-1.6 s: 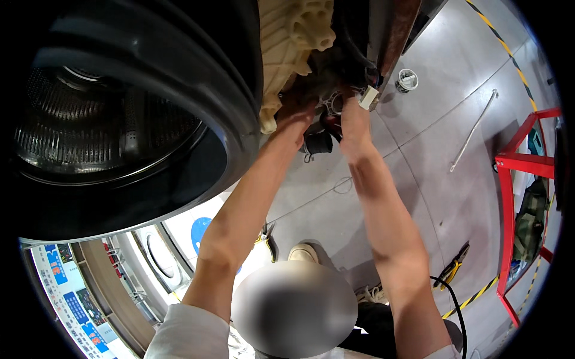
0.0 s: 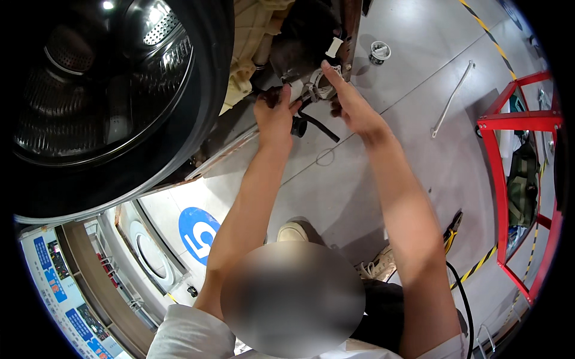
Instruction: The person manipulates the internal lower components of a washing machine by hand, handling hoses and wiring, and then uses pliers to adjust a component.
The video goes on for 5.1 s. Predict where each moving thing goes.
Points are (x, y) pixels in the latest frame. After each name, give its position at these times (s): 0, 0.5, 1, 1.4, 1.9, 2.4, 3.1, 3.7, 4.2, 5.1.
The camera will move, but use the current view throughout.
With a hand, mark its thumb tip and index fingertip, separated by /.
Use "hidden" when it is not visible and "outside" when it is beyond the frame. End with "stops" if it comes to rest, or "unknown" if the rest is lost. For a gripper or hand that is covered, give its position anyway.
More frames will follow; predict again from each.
grey drain pump assembly with thin black hose: (310, 83) (306, 83) (312, 83) (313, 83) (310, 81) (303, 73) (307, 58) (303, 61) (296, 58) (294, 58)
left hand: (286, 85)/(282, 86) (293, 85)/(286, 81) (295, 82)/(288, 80) (293, 83)/(290, 78) (295, 82)/(291, 79) (289, 112)/(285, 103) (297, 84)/(293, 83) (312, 59)/(310, 52) (286, 83)/(286, 73) (286, 119)/(286, 110)
right hand: (327, 67)/(321, 85) (378, 79)/(383, 93) (408, 132)/(408, 133) (389, 144)/(393, 136) (318, 61)/(322, 83) (324, 49)/(315, 66) (327, 39)/(314, 53) (323, 41)/(304, 54) (313, 52)/(307, 58) (310, 50)/(310, 49)

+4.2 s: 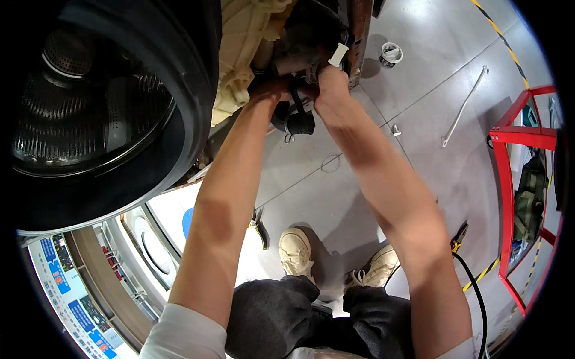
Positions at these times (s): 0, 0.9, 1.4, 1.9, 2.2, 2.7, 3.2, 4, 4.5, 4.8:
grey drain pump assembly with thin black hose: (303, 61) (301, 60) (302, 68) (310, 67) (315, 82) (316, 75) (320, 73) (317, 75) (308, 76) (308, 76)
front-loading washing machine: (108, 103) (108, 103) (108, 103) (108, 103) (108, 103) (108, 103) (108, 103) (108, 103) (135, 75) (143, 80)
left hand: (294, 86)/(295, 74) (291, 128)/(291, 117) unknown
right hand: (321, 54)/(316, 60) (319, 50)/(319, 49) (311, 59)/(314, 61) (328, 91)/(334, 79) (328, 103)/(326, 85) (328, 98)/(326, 86) (327, 99)/(328, 86) (326, 107)/(326, 85) (341, 116)/(342, 106) unknown

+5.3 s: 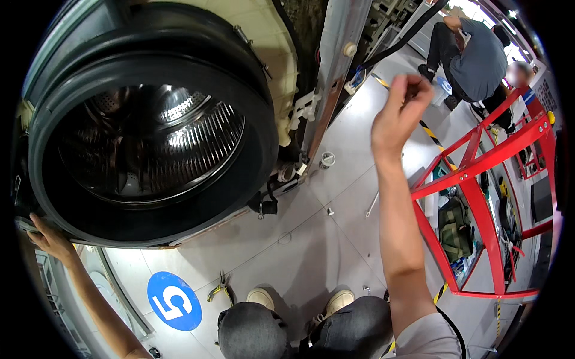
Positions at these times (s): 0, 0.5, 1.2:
front-loading washing machine: (153, 144) (158, 143) (168, 149)
left hand: (37, 217)/(33, 213) (34, 214)/(29, 215) (27, 221)/(26, 225)
right hand: (390, 78)/(402, 72) (319, 94)/(336, 92) (352, 76)/(333, 84)

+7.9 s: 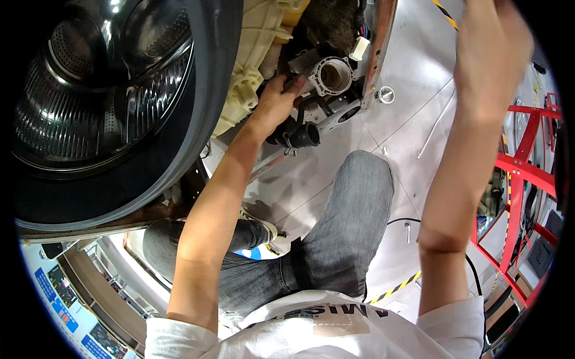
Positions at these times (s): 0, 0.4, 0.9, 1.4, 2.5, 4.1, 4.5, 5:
grey drain pump assembly with thin black hose: (320, 74) (325, 86) (333, 105) (350, 106) (327, 93) (338, 94) (339, 93) (326, 83)
left hand: (301, 80)/(295, 80) (310, 91)/(300, 86) (316, 104)/(310, 96) (306, 103)/(310, 94) (299, 102)/(295, 79) (289, 95)/(292, 65) (290, 97)/(293, 78) (283, 94)/(284, 81)

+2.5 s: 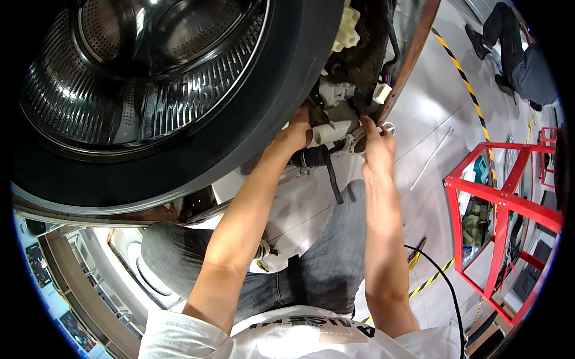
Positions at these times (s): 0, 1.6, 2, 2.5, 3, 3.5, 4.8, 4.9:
left hand: (311, 128)/(311, 106) (305, 121)/(313, 94) (305, 123)/(309, 105) (299, 119)/(300, 106) (320, 113)/(306, 103) (318, 110)/(300, 115) (316, 118)/(305, 113) (315, 119)/(307, 112)
right hand: (364, 118)/(364, 118) (345, 123)/(372, 109) (341, 125)/(375, 106) (342, 120)/(357, 112) (338, 121)/(357, 114) (342, 122)/(358, 128) stops

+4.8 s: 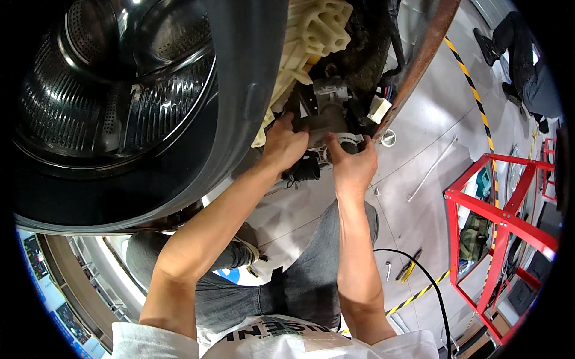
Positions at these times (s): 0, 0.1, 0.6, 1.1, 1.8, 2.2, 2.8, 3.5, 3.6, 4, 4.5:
left hand: (307, 125)/(297, 118) (305, 126)/(298, 118) (295, 125)/(288, 110) (312, 122)/(294, 114) (310, 120)/(287, 117) (307, 122)/(292, 120) (295, 128)/(282, 120) (300, 127)/(289, 119) (300, 131)/(288, 119) (291, 135)/(283, 124) (312, 114)/(294, 115)
right hand: (332, 133)/(353, 134) (331, 134)/(354, 134) (338, 130)/(350, 129) (340, 128)/(348, 131) (334, 123)/(342, 122) (333, 125)/(340, 129) (338, 126)/(345, 123) (337, 129)/(340, 121) (338, 129)/(340, 121) (338, 124)/(344, 113) (337, 126)/(340, 122)

